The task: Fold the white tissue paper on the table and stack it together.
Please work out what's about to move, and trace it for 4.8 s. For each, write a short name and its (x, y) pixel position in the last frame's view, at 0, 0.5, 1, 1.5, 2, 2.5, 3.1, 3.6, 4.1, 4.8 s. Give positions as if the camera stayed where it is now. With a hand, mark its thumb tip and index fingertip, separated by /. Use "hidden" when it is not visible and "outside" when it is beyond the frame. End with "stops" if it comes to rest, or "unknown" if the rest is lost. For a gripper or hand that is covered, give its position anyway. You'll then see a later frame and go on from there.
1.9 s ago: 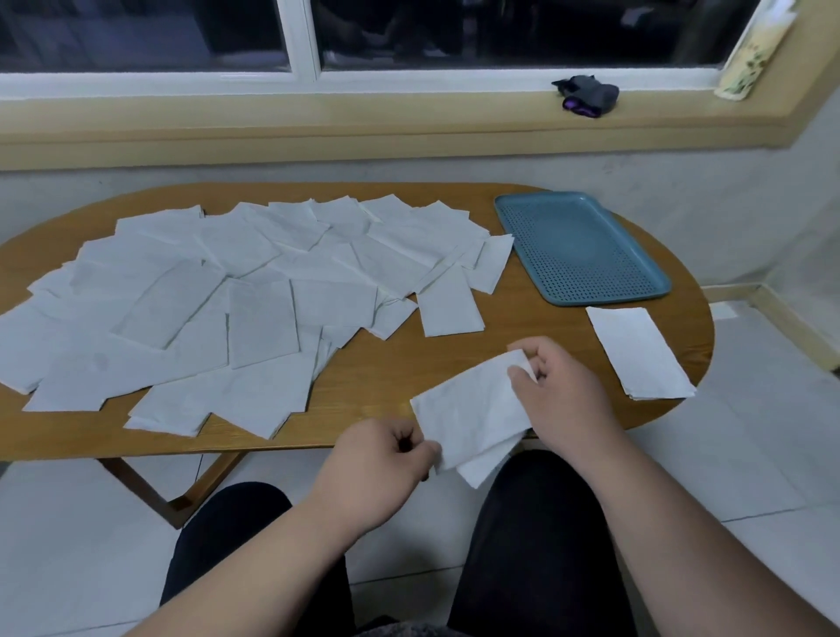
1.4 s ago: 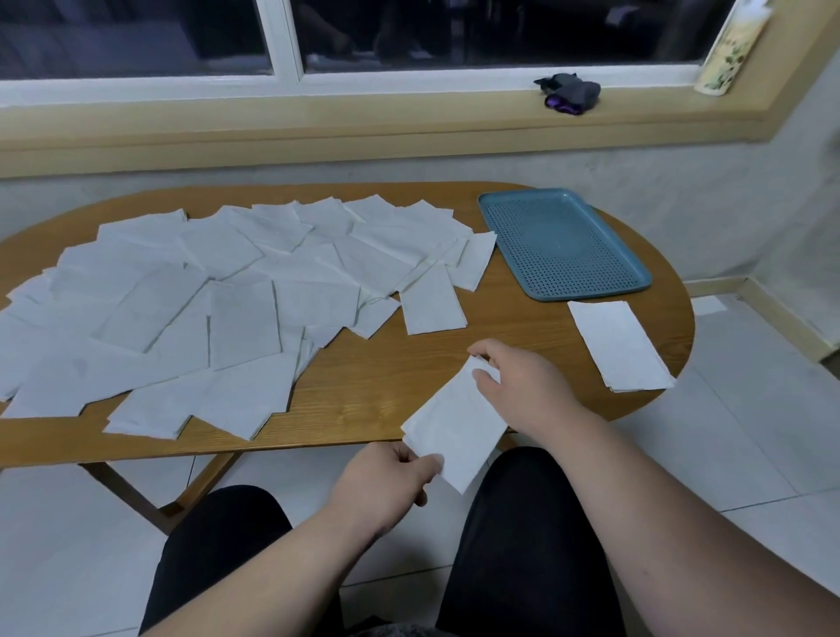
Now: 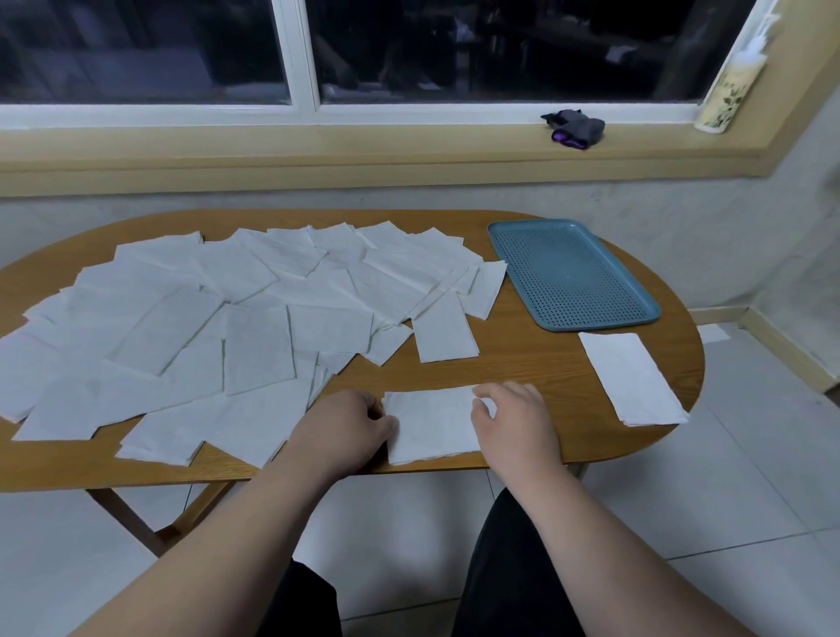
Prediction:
white folded tissue: (444, 330) (444, 330) (444, 328) (456, 332) (460, 333) (454, 354) (422, 401) (424, 408) (426, 413) (432, 412)
left hand: (388, 415)/(377, 429) (409, 431)/(406, 410) (382, 408)/(385, 402) (374, 407)/(381, 408) (373, 407)/(382, 409) (369, 398)/(373, 391) (372, 394)/(374, 366) (369, 405)/(387, 394) (375, 407)/(387, 398) (380, 395)/(387, 388)
right hand: (480, 394)/(473, 382) (473, 364)/(471, 358) (472, 347)/(474, 358) (489, 344)/(494, 351) (500, 348)/(497, 328) (509, 330)/(501, 321) (466, 369)/(458, 361) (475, 380)/(466, 363) (480, 382)/(474, 366) (499, 355)/(495, 358)

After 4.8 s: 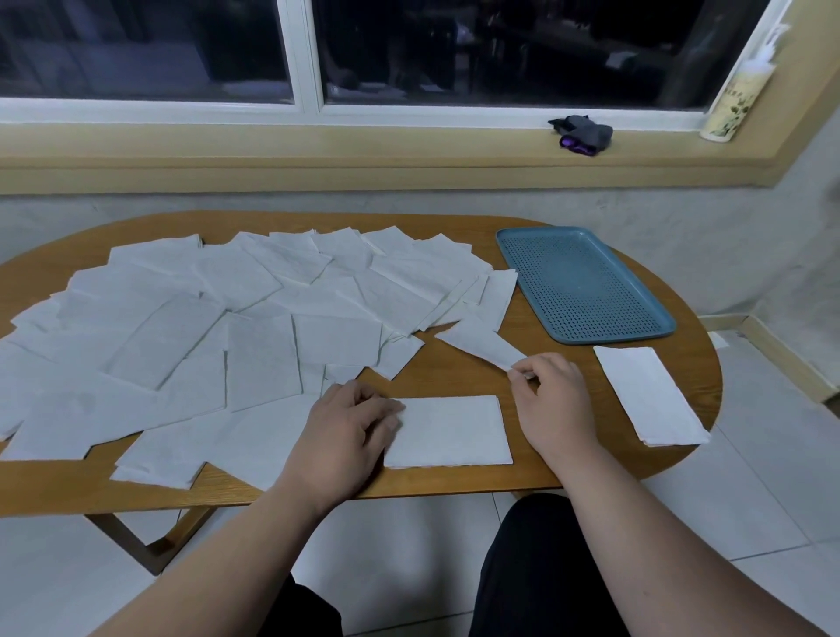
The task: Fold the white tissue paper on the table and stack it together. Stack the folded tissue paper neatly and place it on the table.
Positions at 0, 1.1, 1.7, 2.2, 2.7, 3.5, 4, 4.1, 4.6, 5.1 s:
white folded tissue: (484, 345) (441, 426) (439, 429) (449, 435) (551, 411) (698, 350) (672, 382) (677, 381) (671, 391) (660, 394)
left hand: (393, 413)/(399, 404) (392, 424)/(404, 418) (393, 422)/(399, 417) (397, 430)/(397, 430) (481, 416)/(476, 385) (650, 374)/(631, 318) (622, 381)/(644, 345) (627, 380)/(653, 342) (624, 388)/(645, 364) (618, 392)/(632, 366)
right hand: (515, 371)/(511, 373) (483, 396)/(478, 366) (474, 398)/(472, 364) (479, 415)/(471, 402) (568, 422)/(575, 419) (695, 377)/(704, 372) (684, 397)/(684, 370) (688, 395)/(687, 365) (688, 400)/(686, 369) (699, 408)/(679, 377)

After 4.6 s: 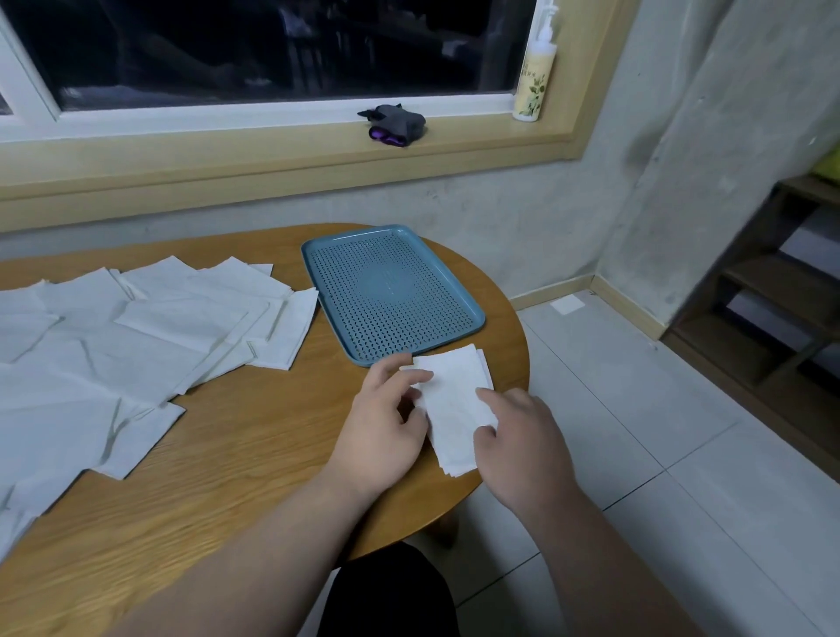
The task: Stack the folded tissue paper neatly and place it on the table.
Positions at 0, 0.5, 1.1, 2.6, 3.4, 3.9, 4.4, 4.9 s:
white folded tissue: (144, 366) (144, 366) (144, 366) (145, 361) (152, 422) (163, 518) (180, 497) (168, 517)
left hand: (420, 411)/(435, 379) (412, 418)/(425, 382) (433, 421)/(443, 398) (83, 525)/(92, 507) (105, 522)/(77, 453) (71, 563)/(92, 543) (109, 544)/(120, 484) (120, 560)/(124, 554)
right hand: (483, 409)/(482, 371) (497, 413)/(479, 381) (479, 424)/(468, 398) (144, 405)/(159, 382) (194, 467)/(179, 479) (203, 528)/(167, 494) (206, 518)/(208, 484) (177, 536)/(194, 532)

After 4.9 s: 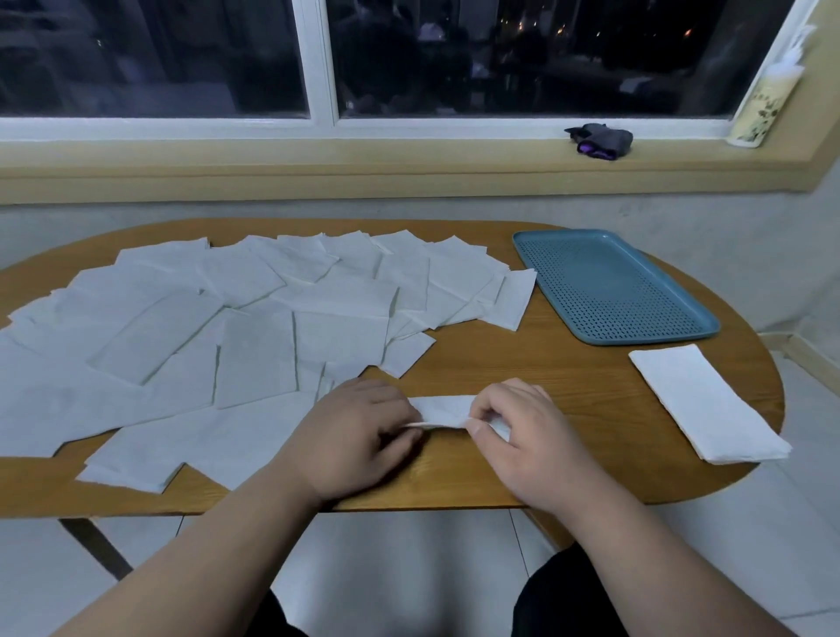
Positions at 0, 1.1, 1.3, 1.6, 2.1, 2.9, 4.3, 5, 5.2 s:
white folded tissue: (446, 414) (444, 433) (452, 435) (452, 435) (452, 435) (452, 435) (494, 458) (483, 450) (483, 450)
white folded tissue: (344, 296) (344, 296) (344, 296) (344, 296) (357, 317) (484, 362) (567, 399) (580, 420) (592, 444)
left hand: (421, 432)/(415, 431) (396, 411)/(391, 395) (388, 401)/(378, 396) (383, 403)/(378, 399) (382, 404)/(377, 401) (407, 410)/(391, 409) (495, 432)/(505, 412) (475, 449)/(469, 438) (496, 457)/(490, 443)
right hand: (464, 426)/(474, 429) (485, 406)/(485, 363) (459, 362)/(452, 336) (391, 304)/(403, 298) (400, 283)/(406, 289) (520, 403)/(516, 382) (582, 433)/(576, 404) (569, 471)/(577, 448) (606, 512)/(598, 490)

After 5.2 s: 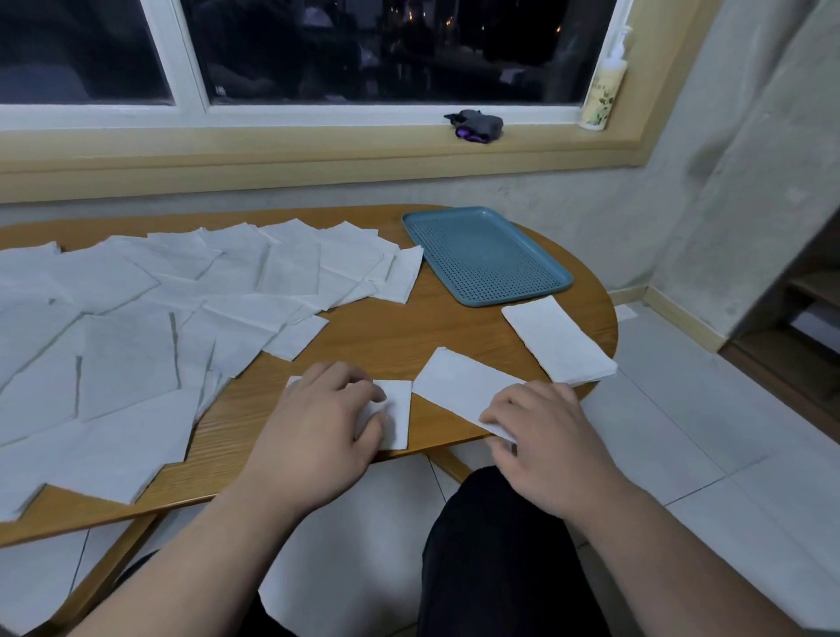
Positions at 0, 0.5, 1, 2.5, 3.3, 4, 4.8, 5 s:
white folded tissue: (469, 389) (382, 412) (344, 412) (351, 410) (358, 409) stops
white folded tissue: hidden hidden hidden (319, 292) (312, 298) (351, 323) (391, 319) (395, 319)
left hand: (379, 412)/(379, 403) (347, 416)/(344, 336) (293, 386)/(298, 352) (290, 399)/(300, 399) (286, 392)/(290, 394) (290, 399)/(298, 394) (363, 351)/(365, 313) (368, 354)/(375, 333)
right hand: (482, 442)/(476, 426) (430, 387)/(419, 393) (379, 367)/(372, 363) (388, 379)/(379, 384) (324, 303)/(322, 290) (412, 347)/(405, 345) (455, 318)/(455, 287) (440, 330)/(434, 306)

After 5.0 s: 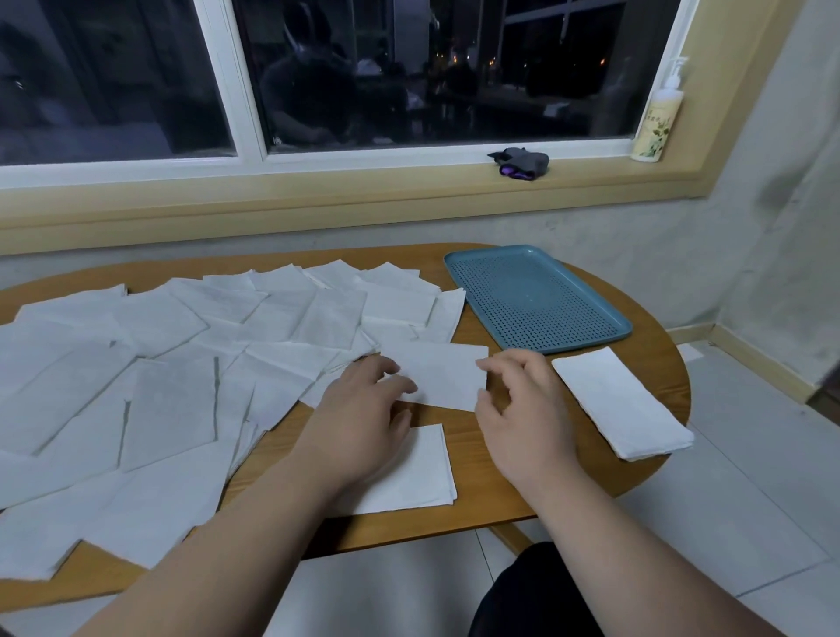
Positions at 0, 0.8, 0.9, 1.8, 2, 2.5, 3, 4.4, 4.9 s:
white folded tissue: (434, 374) (424, 387) (406, 403) (343, 480) (341, 483) (323, 499) (323, 499) (323, 499) hidden
white folded tissue: (323, 389) (323, 389) (323, 389) (323, 389) (323, 389) (323, 389) (334, 385) (369, 454) (374, 472)
left hand: (405, 410)/(413, 386) (399, 385)/(409, 387) (384, 389)/(392, 397) (331, 452)/(342, 454) (322, 458)/(341, 451) (313, 453)/(326, 451) (308, 448)/(311, 454) (305, 454)/(325, 452) (314, 470)/(331, 470)
right hand: (483, 387)/(478, 360) (453, 395)/(453, 388) (427, 415)/(433, 386) (417, 432)/(408, 438) (422, 435)/(410, 437) (405, 411)/(395, 413) (354, 373)/(368, 377) (431, 423)/(412, 419) (432, 451)/(415, 449)

